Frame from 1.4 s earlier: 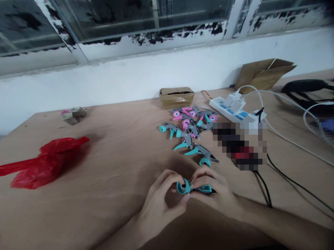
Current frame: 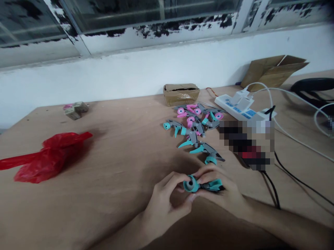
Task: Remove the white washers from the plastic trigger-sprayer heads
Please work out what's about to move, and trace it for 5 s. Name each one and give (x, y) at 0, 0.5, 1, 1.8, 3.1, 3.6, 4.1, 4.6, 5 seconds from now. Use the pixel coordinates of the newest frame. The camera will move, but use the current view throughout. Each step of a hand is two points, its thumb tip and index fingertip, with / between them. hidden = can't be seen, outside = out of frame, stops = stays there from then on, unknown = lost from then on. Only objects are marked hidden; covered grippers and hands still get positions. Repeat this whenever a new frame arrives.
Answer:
teal and grey trigger-sprayer head: (200, 185) (200, 186) (198, 192) (197, 187) (197, 186) (196, 182) (196, 189) stops
white washer: (190, 183) (190, 187) (188, 193) (187, 186) (190, 190) (193, 187) (195, 194) (199, 194) (196, 195)
left hand: (192, 198)/(194, 185) (188, 188)/(188, 179) (191, 193)/(191, 186) (188, 184)/(191, 182) (194, 202)/(195, 185) (194, 206)/(193, 179) (194, 204)/(199, 198) (200, 208)/(204, 198) (198, 205)/(203, 198)
right hand: (197, 192)/(200, 185) (196, 197)/(195, 181) (197, 201)/(193, 190) (195, 194)/(192, 187) (196, 200)/(189, 182) (198, 178)/(192, 166) (192, 180)/(185, 172) (194, 180)/(185, 174) (192, 181)/(181, 173)

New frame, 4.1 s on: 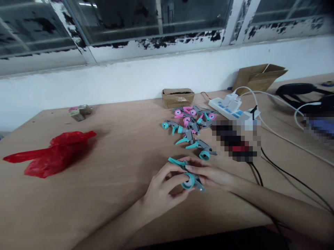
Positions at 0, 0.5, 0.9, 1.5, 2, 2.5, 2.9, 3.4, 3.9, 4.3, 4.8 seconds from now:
teal and grey trigger-sprayer head: (189, 176) (192, 177) (191, 178) (191, 181) (192, 182) (178, 166) (153, 140) (153, 138) (153, 136) stops
teal and grey trigger-sprayer head: (172, 126) (172, 126) (172, 126) (172, 126) (172, 126) (172, 126) (172, 126) (172, 126) (169, 126) (165, 145) (187, 159)
teal and grey trigger-sprayer head: (202, 148) (202, 148) (202, 148) (202, 148) (202, 148) (202, 148) (202, 148) (200, 148) (194, 126) (171, 120) (169, 121)
white washer: (188, 181) (192, 180) (190, 181) hidden hidden (172, 166) hidden hidden hidden hidden hidden
left hand: (188, 189)/(191, 182) (193, 191)/(196, 181) (191, 189)/(195, 182) (191, 193)/(196, 189) (194, 191)/(195, 183) (175, 171)/(176, 158) (154, 147)/(152, 142) (165, 138)/(163, 131) (163, 127)/(166, 123) (157, 149)/(158, 141) (182, 163)/(178, 156)
right hand: (186, 169)/(181, 164) (188, 169)/(180, 165) (187, 170)/(177, 164) (187, 172)/(177, 167) (186, 173)/(178, 171) (189, 156)/(177, 161) (187, 179)/(182, 171) (202, 162)/(196, 150) (190, 128)/(186, 124) (173, 124)/(171, 120) (192, 165)/(189, 150)

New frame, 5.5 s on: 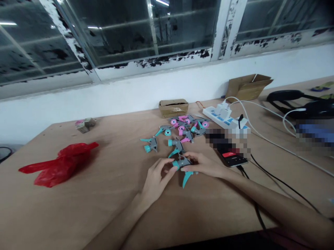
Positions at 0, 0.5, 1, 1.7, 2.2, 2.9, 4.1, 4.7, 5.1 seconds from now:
teal and grey trigger-sprayer head: (184, 165) (187, 163) (188, 167) (187, 169) (187, 168) (187, 169) (188, 170) (187, 169) (185, 169)
left hand: (175, 168)/(175, 163) (159, 157)/(158, 154) (179, 175)/(180, 165) (173, 171)/(179, 168) (175, 170)/(180, 167) (175, 169)/(177, 169) (177, 171)/(178, 172) (176, 168)/(177, 169) (172, 166)/(175, 169)
right hand: (184, 171)/(180, 162) (187, 162)/(182, 161) (188, 167)/(178, 162) (186, 170)/(178, 166) (186, 168)/(180, 169) (185, 168)/(177, 166) (185, 168)/(177, 164) stops

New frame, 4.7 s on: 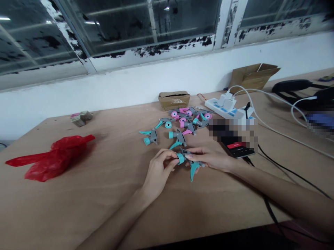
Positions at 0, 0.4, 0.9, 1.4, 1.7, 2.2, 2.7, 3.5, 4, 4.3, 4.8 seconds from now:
teal and grey trigger-sprayer head: (151, 137) (151, 137) (151, 137) (151, 137) (151, 137) (151, 137) (151, 137) (152, 137) (183, 165) (186, 163) (187, 165)
teal and grey trigger-sprayer head: (188, 160) (187, 161) (189, 161) (188, 159) (192, 151) (188, 162) (177, 175) (171, 137) (184, 131) stops
white washer: hidden hidden hidden hidden (167, 150) (167, 156) (153, 152) stops
left hand: (177, 160)/(178, 160) (173, 157)/(175, 161) (176, 162)/(180, 161) (173, 157)/(177, 158) (162, 152)/(165, 152) (171, 157)/(171, 157) (151, 145)/(150, 146) (154, 144)/(142, 138) (184, 174)/(178, 168) (185, 175)/(187, 166) (182, 172)/(190, 169)
right hand: (187, 158)/(178, 156) (186, 158)/(178, 155) (187, 157)/(179, 154) (187, 154)/(181, 154) (193, 145)/(186, 145) (188, 163)/(181, 151) (171, 181)/(164, 171) (163, 134)/(159, 132) (175, 154)/(174, 161) (178, 152)/(178, 159) (179, 155)/(179, 159)

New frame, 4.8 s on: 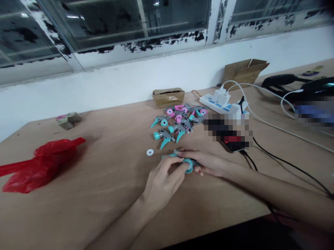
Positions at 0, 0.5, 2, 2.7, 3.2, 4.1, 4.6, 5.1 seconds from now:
teal and grey trigger-sprayer head: (186, 162) (184, 161) (185, 159) (184, 159) (188, 148) (187, 150) (178, 151) (165, 129)
teal and grey trigger-sprayer head: (164, 136) (164, 136) (164, 136) (164, 136) (164, 136) (164, 136) (164, 136) (157, 135)
white washer: hidden hidden hidden hidden (184, 165) (152, 153) (151, 157) hidden
left hand: (181, 170)/(189, 166) (181, 170)/(189, 168) (180, 168)/(187, 166) (183, 171)/(189, 171) (175, 165)/(181, 164) (152, 149)/(153, 151) (155, 156)/(154, 156) (153, 141)/(154, 134)
right hand: (177, 153)/(177, 158) (177, 152)/(177, 154) (178, 151)/(178, 153) (177, 152)/(177, 153) (184, 142)/(185, 147) (182, 148)/(182, 141) (175, 144)/(174, 140) (166, 121)/(169, 126)

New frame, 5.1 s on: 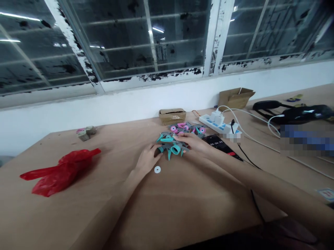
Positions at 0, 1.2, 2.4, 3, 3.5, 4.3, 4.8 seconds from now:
teal and grey trigger-sprayer head: (172, 143) (146, 146) stops
teal and grey trigger-sprayer head: hidden (171, 137) (196, 174) (196, 172) (199, 174) stops
teal and grey trigger-sprayer head: (163, 149) (130, 151) stops
left hand: (160, 153)/(161, 148) (169, 141)/(172, 136) (188, 173)/(190, 173) (184, 173)/(192, 169) (186, 173)/(193, 170) (185, 171)/(190, 173) (188, 172)/(190, 173)
right hand: (173, 137)/(175, 141) (189, 146)/(186, 143) (189, 156)/(188, 170) (189, 156)/(188, 170) (187, 158)/(192, 176) (185, 160)/(191, 176) (185, 160)/(191, 176)

